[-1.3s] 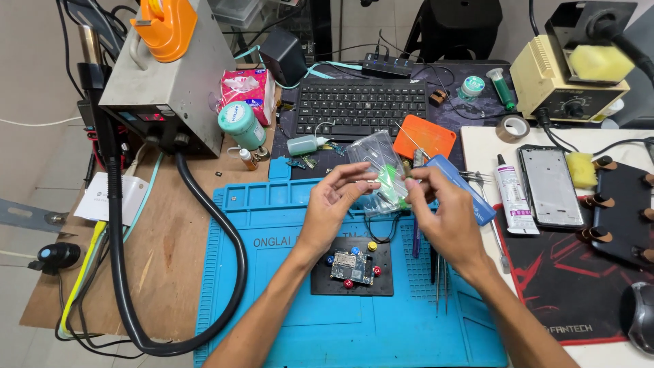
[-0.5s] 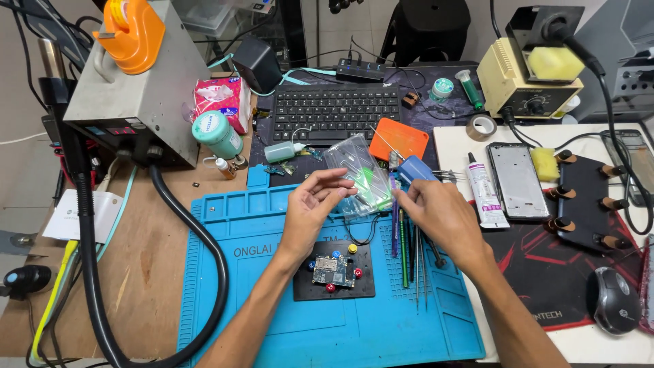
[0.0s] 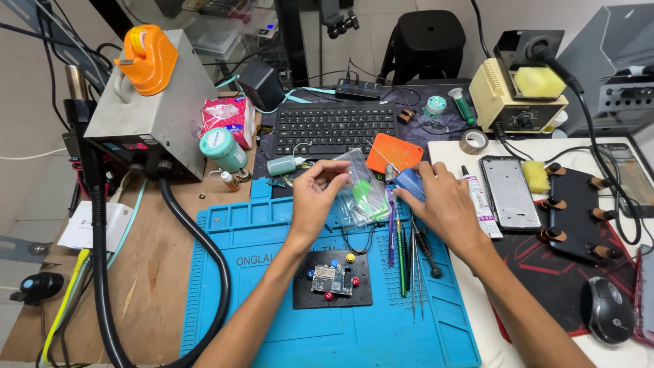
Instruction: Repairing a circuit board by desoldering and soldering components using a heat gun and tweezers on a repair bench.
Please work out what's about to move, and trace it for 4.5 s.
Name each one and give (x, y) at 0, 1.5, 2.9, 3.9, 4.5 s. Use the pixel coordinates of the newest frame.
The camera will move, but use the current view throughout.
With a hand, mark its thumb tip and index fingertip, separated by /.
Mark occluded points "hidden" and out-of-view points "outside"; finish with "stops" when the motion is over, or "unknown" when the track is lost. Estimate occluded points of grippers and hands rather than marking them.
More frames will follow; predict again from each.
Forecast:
blue rotary tool with metal rod: (414, 188) (388, 197) (389, 201) stops
left hand: (349, 175)/(350, 162) (325, 171)/(316, 150) (326, 172)/(314, 150) (322, 193)/(297, 140) (323, 196)/(299, 142)
right hand: (400, 190)/(416, 168) (381, 216)/(390, 182) (384, 219)/(390, 186) (383, 220)/(386, 187) (379, 226)/(384, 188)

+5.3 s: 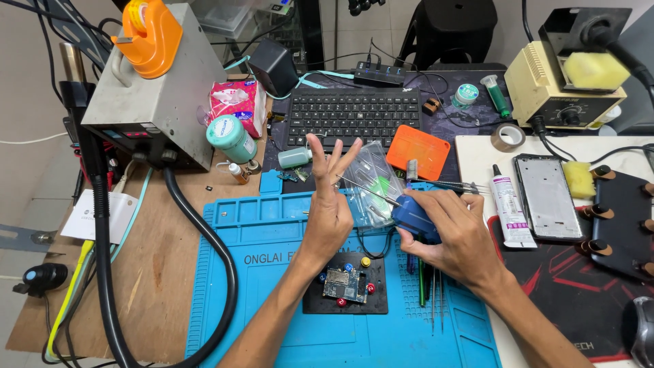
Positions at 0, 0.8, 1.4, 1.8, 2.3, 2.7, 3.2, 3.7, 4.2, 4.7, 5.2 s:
blue rotary tool with metal rod: (416, 219) (415, 219) (415, 219) (417, 218) (428, 209) (419, 218) (414, 223) stops
left hand: (336, 193)/(314, 137) (337, 191)/(314, 138) (338, 192)/(316, 137) (339, 193)/(317, 136) (341, 175)/(302, 126) (337, 174)/(299, 132) (340, 176)/(295, 131) (341, 176)/(293, 130) (343, 179)/(295, 133) (343, 179)/(301, 132) (343, 180)/(306, 136)
right hand: (398, 229)/(405, 190) (397, 229)/(404, 192) (398, 230)/(405, 190) (399, 228)/(407, 189) (406, 219)/(422, 178) (401, 230)/(409, 188) (396, 237)/(404, 195) (394, 239)/(402, 197) (394, 239)/(402, 197) (398, 236)/(405, 195) (392, 240)/(402, 197)

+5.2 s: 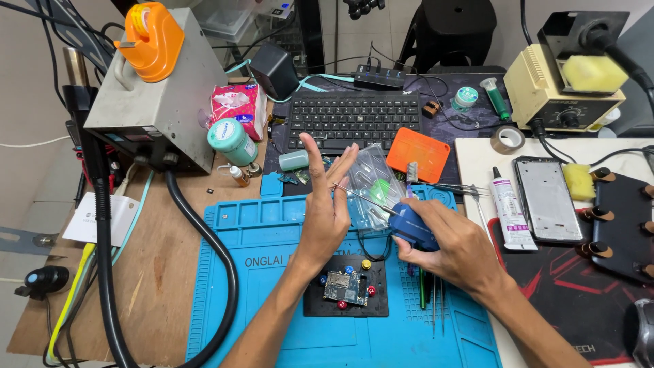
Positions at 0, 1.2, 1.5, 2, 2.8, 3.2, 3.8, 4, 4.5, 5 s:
blue rotary tool with metal rod: (413, 227) (414, 218) (421, 215) (423, 214) (411, 223) (410, 224) (410, 225) (409, 225) (449, 226) (443, 213)
left hand: (342, 182)/(306, 138) (283, 162)/(282, 120) (347, 170)/(297, 121) (310, 166)/(303, 122) (314, 201)/(308, 133) (320, 199)/(310, 134) (322, 197)/(313, 133) (324, 196)/(313, 133) (268, 167)/(321, 122) (343, 177)/(336, 130)
right hand: (392, 242)/(402, 199) (399, 230)/(410, 191) (406, 228)/(423, 187) (409, 228)/(422, 188) (397, 238)/(405, 195) (395, 240)/(403, 197) (394, 242)/(403, 199) (395, 242)/(403, 197) (481, 190)/(423, 185) (477, 176)/(423, 167)

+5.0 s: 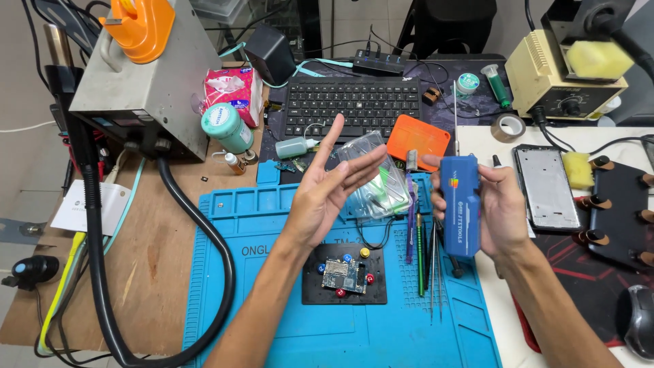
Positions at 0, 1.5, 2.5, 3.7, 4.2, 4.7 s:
clear plastic case: (374, 177) (374, 177) (374, 177) (377, 155) (380, 144) (380, 146)
black holder with circuit board: (344, 274) (354, 278) (356, 280) (360, 279) (357, 250) (339, 230)
green-handled precision knife: (420, 258) (420, 258) (422, 194) (382, 179) (386, 169) (386, 169)
left hand: (347, 166)/(339, 118) (352, 307)/(363, 243) (352, 309)/(363, 245) (356, 309)/(369, 246) (353, 283)/(365, 220) (335, 262)/(337, 206)
right hand: (484, 166)/(427, 157) (420, 223)/(431, 227) (421, 203)/(422, 202) (373, 186)/(392, 148) (379, 177)/(398, 145) (377, 177)/(397, 148)

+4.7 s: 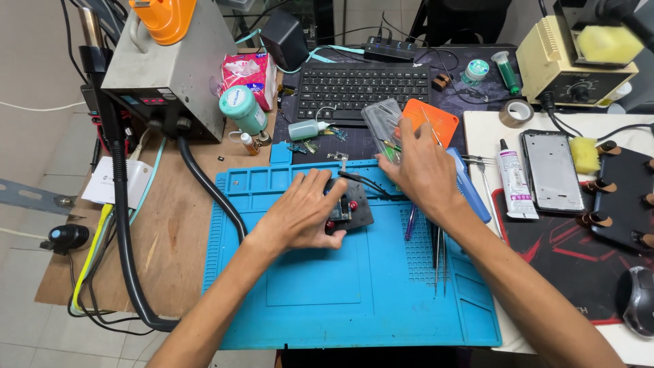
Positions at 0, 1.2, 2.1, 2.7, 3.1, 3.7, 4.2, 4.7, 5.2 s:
black holder with circuit board: (345, 206) (324, 212) (335, 185) (320, 192) stops
green-handled precision knife: (391, 148) (361, 161) (427, 137) (354, 156) (247, 157) (222, 173) (264, 168) (355, 125) (433, 103)
black heat gun with hose: (101, 80) (101, 80) (101, 80) (101, 80) (101, 80) (115, 97) (66, 87) (169, 129) (232, 167)
left hand: (341, 237)/(344, 184) (318, 242)/(326, 192) (332, 215)/(338, 164) (285, 160)/(299, 153) (139, 135)/(170, 129) (103, 131)/(129, 126) (42, 131)/(71, 117) (81, 193)/(94, 155) (157, 217)/(161, 180)
right hand: (383, 158)/(403, 129) (352, 173)/(351, 155) (414, 140)/(417, 147) (336, 166)/(357, 177) (240, 161)/(233, 156) (226, 180)/(219, 177) (267, 174)/(257, 173) (330, 137)/(346, 110) (397, 115)/(445, 70)

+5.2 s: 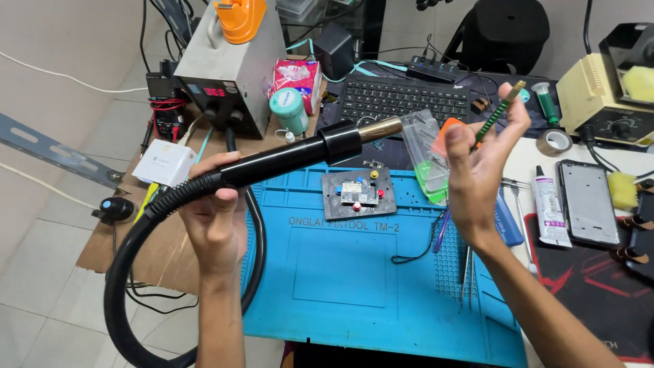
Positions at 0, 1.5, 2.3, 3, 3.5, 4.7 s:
green-handled precision knife: (495, 117) (462, 188) (450, 210) stops
black heat gun with hose: (294, 156) (354, 133) (368, 147) (370, 149) (369, 144) (364, 145)
left hand: (228, 192)/(230, 160) (384, 107)/(371, 132) (404, 139)/(366, 170) (402, 143)/(367, 173) (396, 141)/(367, 167) (393, 141)/(378, 168)
right hand: (457, 125)/(502, 89) (458, 198)/(443, 167) (448, 189)/(428, 198) (447, 187)/(428, 195) (449, 186)/(429, 195) (460, 185)/(432, 191)

